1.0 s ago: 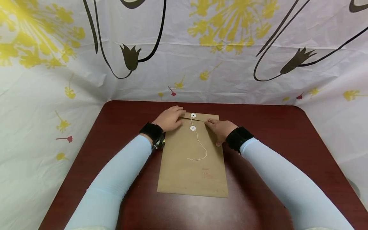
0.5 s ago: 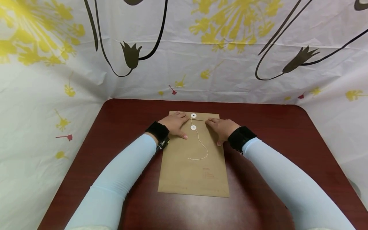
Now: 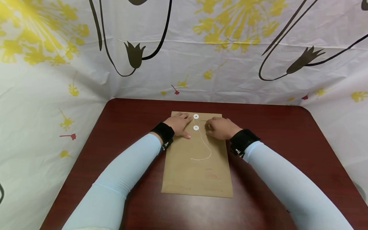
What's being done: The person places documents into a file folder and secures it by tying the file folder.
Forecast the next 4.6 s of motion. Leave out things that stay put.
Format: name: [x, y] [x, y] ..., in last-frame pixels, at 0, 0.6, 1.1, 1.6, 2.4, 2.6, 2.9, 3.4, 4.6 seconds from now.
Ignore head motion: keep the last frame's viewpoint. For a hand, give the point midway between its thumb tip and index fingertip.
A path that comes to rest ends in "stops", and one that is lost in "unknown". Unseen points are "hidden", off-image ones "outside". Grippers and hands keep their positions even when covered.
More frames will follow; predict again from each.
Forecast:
right hand: [209, 131] [206, 130] [205, 131] [204, 132] [203, 134] [206, 134] [205, 134] [202, 134] [194, 130]

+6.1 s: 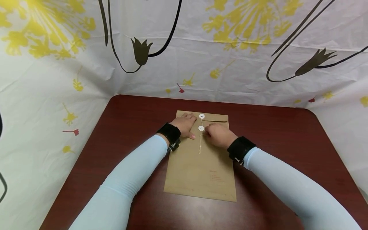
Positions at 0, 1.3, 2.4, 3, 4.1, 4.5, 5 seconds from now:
white closure string: [201, 142] [198, 145] [199, 145] [201, 135] [203, 133] [203, 133] [200, 124]
right hand: [209, 136] [205, 138] [198, 130] [208, 125] [202, 124] [209, 128] [200, 135]

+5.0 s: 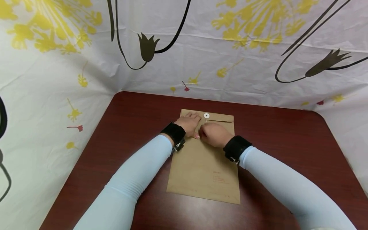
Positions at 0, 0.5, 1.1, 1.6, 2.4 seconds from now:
right hand: [205, 135] [210, 124] [211, 133] [219, 130] [224, 125]

